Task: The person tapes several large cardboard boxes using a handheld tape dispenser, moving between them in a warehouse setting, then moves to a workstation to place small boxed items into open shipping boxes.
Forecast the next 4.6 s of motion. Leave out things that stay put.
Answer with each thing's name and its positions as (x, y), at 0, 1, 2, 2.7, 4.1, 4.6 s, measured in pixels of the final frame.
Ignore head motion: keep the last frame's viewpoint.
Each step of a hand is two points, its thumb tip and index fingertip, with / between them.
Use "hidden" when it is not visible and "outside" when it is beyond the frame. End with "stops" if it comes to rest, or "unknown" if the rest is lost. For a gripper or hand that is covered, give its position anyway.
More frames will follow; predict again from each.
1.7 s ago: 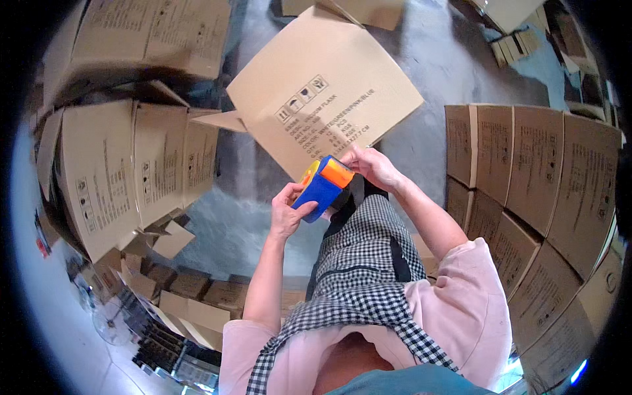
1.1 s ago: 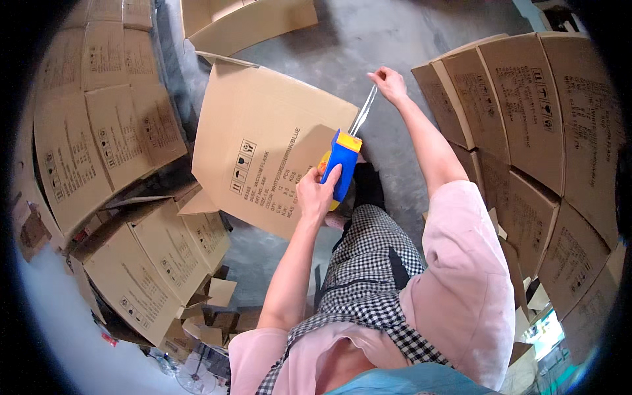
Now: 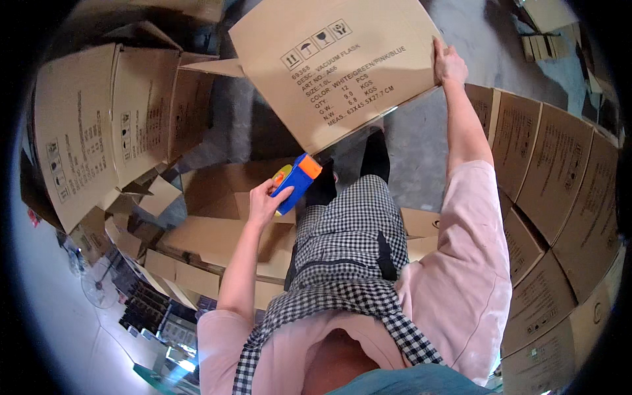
blue and orange tape dispenser: (294, 183) (303, 168) (275, 140) (337, 144) (175, 357) (305, 281)
large printed cardboard box: (331, 69) (354, 67) (358, 60) (335, 35) (97, 321) hidden
large printed cardboard box: (225, 217) (225, 217) (225, 217) (225, 217) (225, 217) (254, 233)
left hand: (291, 191)/(280, 192) (309, 169)/(297, 165) (323, 129)/(296, 119) (319, 121)/(325, 128) (166, 368)/(167, 366) (299, 283)/(302, 282)
right hand: (434, 41)/(447, 50) (384, 115)/(389, 112) (354, 135)/(328, 121) outside/(412, 1) (80, 349)/(61, 329) (272, 192)/(265, 166)

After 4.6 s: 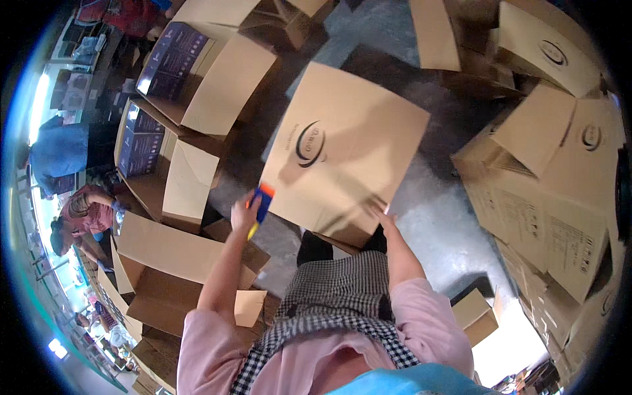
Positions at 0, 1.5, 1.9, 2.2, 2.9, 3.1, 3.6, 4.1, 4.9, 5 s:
blue and orange tape dispenser: (260, 207) (272, 229) (281, 228) (314, 184) (364, 114) (355, 115) (283, 188) (293, 190) (303, 195) (308, 195)
large printed cardboard box: (344, 153) (409, 168) (409, 168) (409, 168) (417, 187) (403, 182) (400, 182) (408, 168) (406, 171) (404, 172)
left hand: (260, 199)/(254, 192) (268, 235)/(264, 223) (267, 242)/(265, 219) (308, 190)/(302, 185) (363, 109)/(350, 121) (354, 110)/(342, 124) (278, 187)/(272, 195) (287, 190)/(283, 195) (317, 189)/(310, 195) (319, 188)/(310, 197)
right hand: (372, 208)/(394, 211) (368, 244)/(391, 226) (311, 201)/(302, 204) (380, 115)/(381, 117) (421, 82)/(426, 83) (405, 62)/(418, 59) (388, 66)/(405, 54) (322, 151)/(327, 140) (387, 86)/(399, 65) (395, 70)/(410, 63)

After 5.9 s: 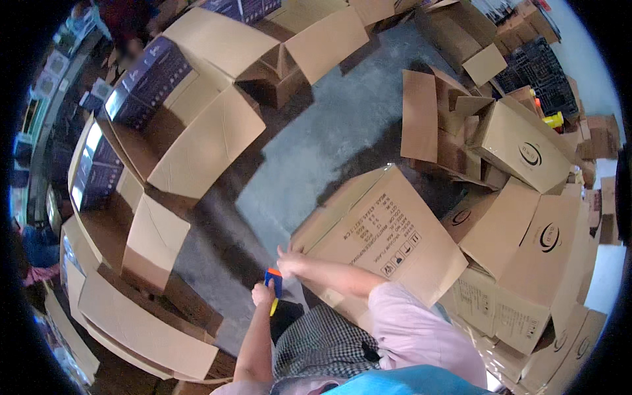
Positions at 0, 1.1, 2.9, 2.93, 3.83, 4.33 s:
blue and orange tape dispenser: (273, 288) (241, 263) (260, 303) (258, 303) (335, 317) (380, 281)
large printed cardboard box: (380, 242) (363, 239) (295, 201) (300, 201) (316, 212) (316, 212)
left hand: (274, 281)/(262, 287) (248, 278)/(243, 278) (275, 286)/(265, 284) (277, 282)/(265, 282) (333, 331)/(324, 317) (383, 281)/(367, 286)
right hand: (285, 270)/(286, 265) (490, 241)/(485, 229) (402, 196)/(405, 196) (406, 200)/(409, 200) (361, 294)/(351, 291) (432, 216)/(433, 220)

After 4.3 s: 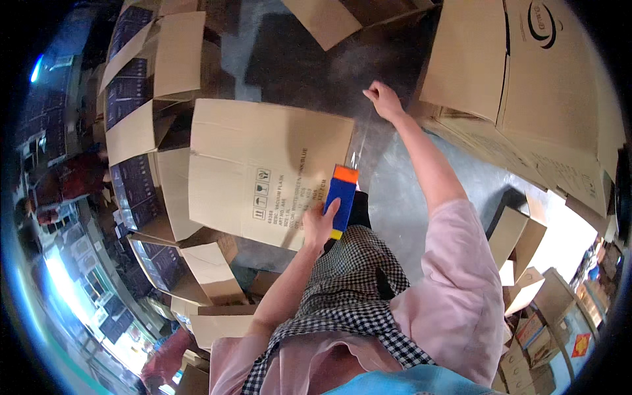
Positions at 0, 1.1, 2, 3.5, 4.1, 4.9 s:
blue and orange tape dispenser: (340, 200) (326, 243) (321, 267) (278, 258) (295, 288) outside
large printed cardboard box: (272, 173) (274, 173) (296, 185) (263, 155) (263, 177) hidden
left hand: (336, 202)/(333, 211) (322, 250)/(319, 252) (323, 274)/(318, 271) (285, 230)/(274, 222) (281, 269)/(282, 266) outside
right hand: (364, 92)/(372, 94) (323, 119)/(343, 106) (323, 198)/(346, 185) (338, 226)/(322, 220) (232, 147)/(252, 110) (482, 217)/(492, 202)

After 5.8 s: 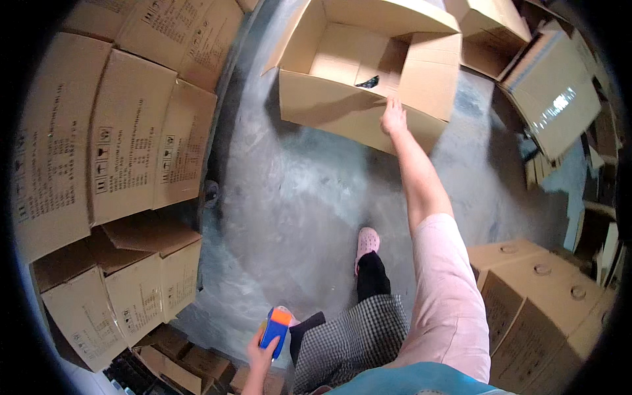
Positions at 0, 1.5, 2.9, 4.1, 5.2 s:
blue and orange tape dispenser: (275, 331) (259, 349) (289, 392) (305, 353) (299, 354)
large printed cardboard box: (365, 79) (362, 330) (378, 342) (389, 320) (388, 293)
left hand: (277, 339)/(263, 329) (263, 354)/(251, 342) outside/(275, 388) (302, 374)/(290, 358) (299, 365)/(297, 357)
right hand: (382, 119)/(390, 95) (415, 346)/(412, 331) (339, 344)/(343, 318) (306, 312)/(312, 312) (296, 193)/(308, 165)

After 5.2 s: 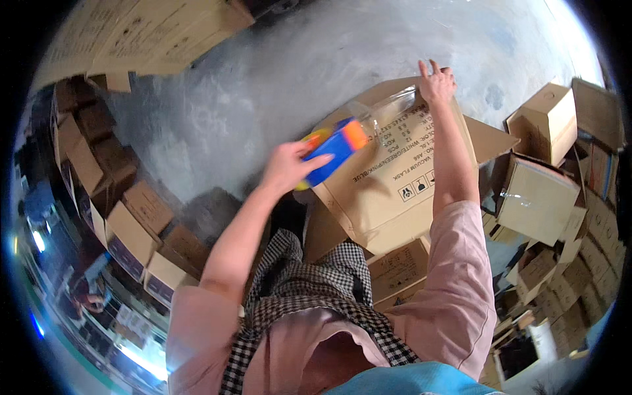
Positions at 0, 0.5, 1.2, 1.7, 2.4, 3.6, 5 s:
blue and orange tape dispenser: (331, 153) (277, 190) (278, 175) (284, 186) (284, 189) (288, 205) (299, 200)
large printed cardboard box: (395, 168) (388, 168) (367, 159) (363, 159) (377, 160) (374, 151) (395, 117)
left hand: (328, 161)/(317, 157) (274, 194)/(267, 191) (291, 173)/(280, 174) (292, 178)/(287, 173) (306, 176)/(296, 184) (299, 194)/(289, 191) (306, 207)/(295, 190)
right hand: (420, 63)/(433, 60) (420, 66)/(431, 59) (339, 124)/(350, 108) (350, 127)/(372, 105) (350, 106)/(346, 91) (437, 55)/(444, 63) (381, 189)/(388, 194)

